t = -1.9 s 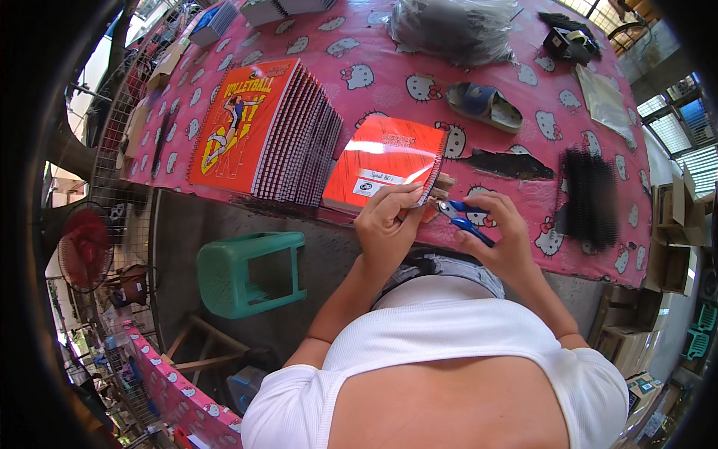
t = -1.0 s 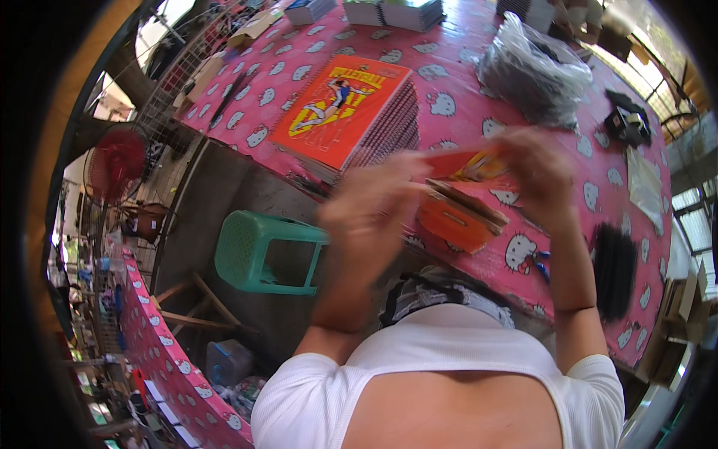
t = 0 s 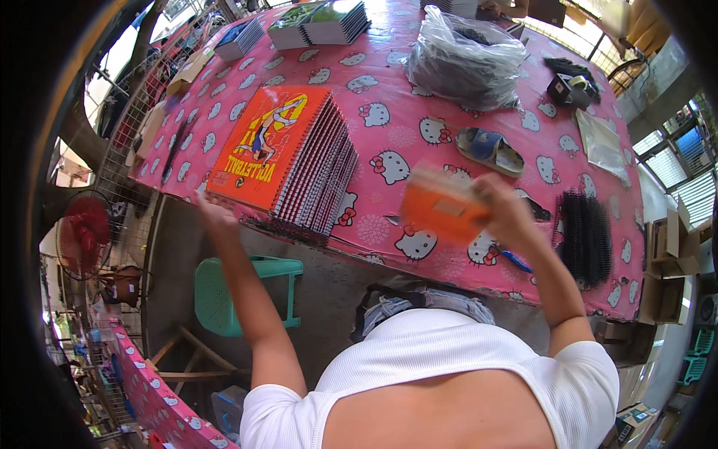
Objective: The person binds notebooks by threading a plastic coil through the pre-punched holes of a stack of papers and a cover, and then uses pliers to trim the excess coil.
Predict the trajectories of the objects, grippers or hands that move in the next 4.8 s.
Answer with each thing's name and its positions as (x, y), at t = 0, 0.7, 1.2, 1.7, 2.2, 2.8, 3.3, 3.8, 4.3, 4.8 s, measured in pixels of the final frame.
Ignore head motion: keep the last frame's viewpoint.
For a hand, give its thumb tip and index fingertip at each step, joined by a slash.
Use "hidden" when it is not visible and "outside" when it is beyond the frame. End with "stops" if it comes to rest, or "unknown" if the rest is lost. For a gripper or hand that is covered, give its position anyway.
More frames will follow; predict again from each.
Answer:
blue-handled cutting pliers: (512, 257) (509, 263) (423, 237) (277, 287) (283, 274) (290, 278) (290, 286) (298, 276) (309, 267) (317, 268)
orange book-like support block: (444, 207) (543, 136) stops
left hand: (192, 196)/(208, 187) (251, 204)/(256, 200) (261, 203)/(260, 192) (296, 222)/(268, 217) (297, 217)/(284, 217) (295, 214)/(275, 216) (295, 215)/(274, 218) (296, 214)/(280, 214) (304, 217)/(286, 214) (304, 222)/(287, 217)
right hand: (477, 214)/(476, 179) (514, 266)/(520, 238) (428, 213)/(430, 199) (336, 210)/(329, 174) (328, 210)/(337, 174) (325, 215)/(353, 183) (324, 217)/(354, 186) (328, 219)/(352, 184) (335, 221)/(362, 195) (346, 225)/(373, 200)

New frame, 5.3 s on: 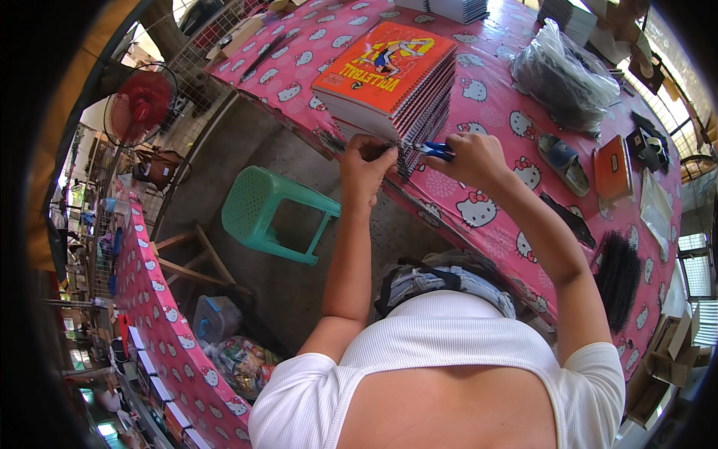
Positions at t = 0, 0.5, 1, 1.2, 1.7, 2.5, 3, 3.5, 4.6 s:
blue-handled cutting pliers: (433, 149) (431, 149) (440, 152) (434, 147) (433, 153) (439, 161) (435, 160) (428, 164) (438, 168)
left hand: (397, 148)/(381, 141) (403, 150)/(388, 146) (397, 149)/(384, 145) (405, 150)/(390, 145) (406, 154)/(391, 147) (402, 159)/(389, 152) (406, 164)/(394, 155) (408, 168)/(395, 158) (409, 173)/(398, 166)

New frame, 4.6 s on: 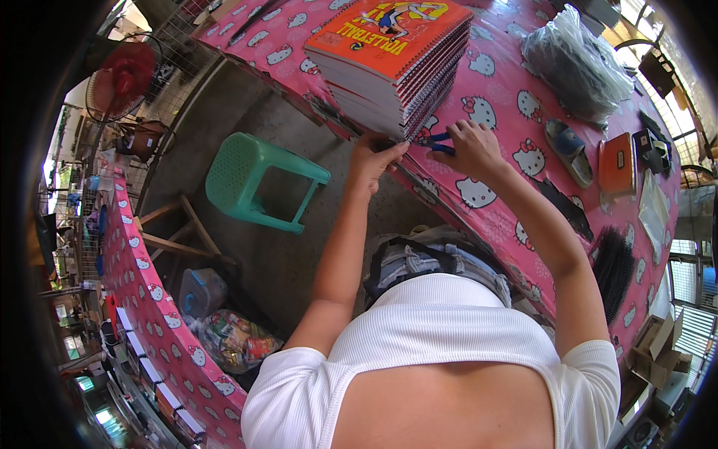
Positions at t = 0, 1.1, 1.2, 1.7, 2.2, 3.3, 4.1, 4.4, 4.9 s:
blue-handled cutting pliers: (436, 143) (429, 151) (432, 155) (461, 143) (528, 167) (532, 39) (383, 227) (382, 228) (378, 239)
left hand: (405, 145)/(392, 137) (405, 153)/(392, 143) (402, 154)/(389, 144) (414, 165)/(405, 157) (594, 43)/(585, 35) outside unknown
right hand: (430, 150)/(451, 137) (428, 163)/(447, 150) (430, 164)/(450, 152) (459, 143)/(472, 156) (551, 160)/(516, 156) (561, 25)/(510, 20) (378, 252)/(373, 221) (381, 254)/(376, 223) (379, 264)/(370, 232)

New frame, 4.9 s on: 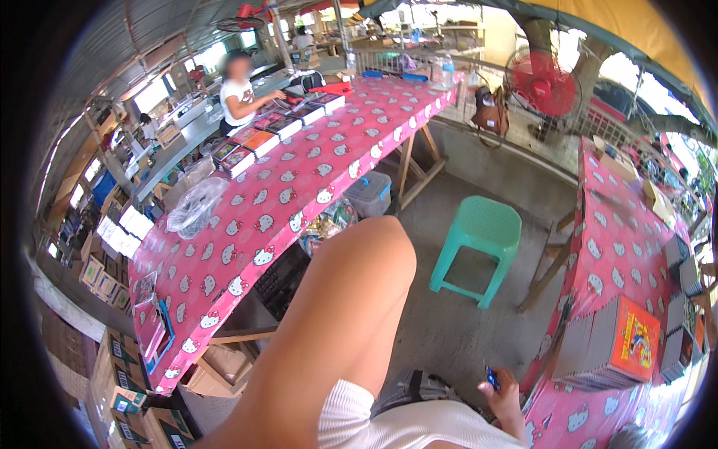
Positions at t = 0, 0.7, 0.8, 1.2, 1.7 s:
blue-handled cutting pliers: (491, 378) (585, 413) (590, 401) (594, 382) (593, 380)
right hand: (476, 385)/(492, 370) (578, 413)/(592, 411) (582, 405)/(598, 403) (591, 379)/(598, 377) (585, 384)/(599, 383)

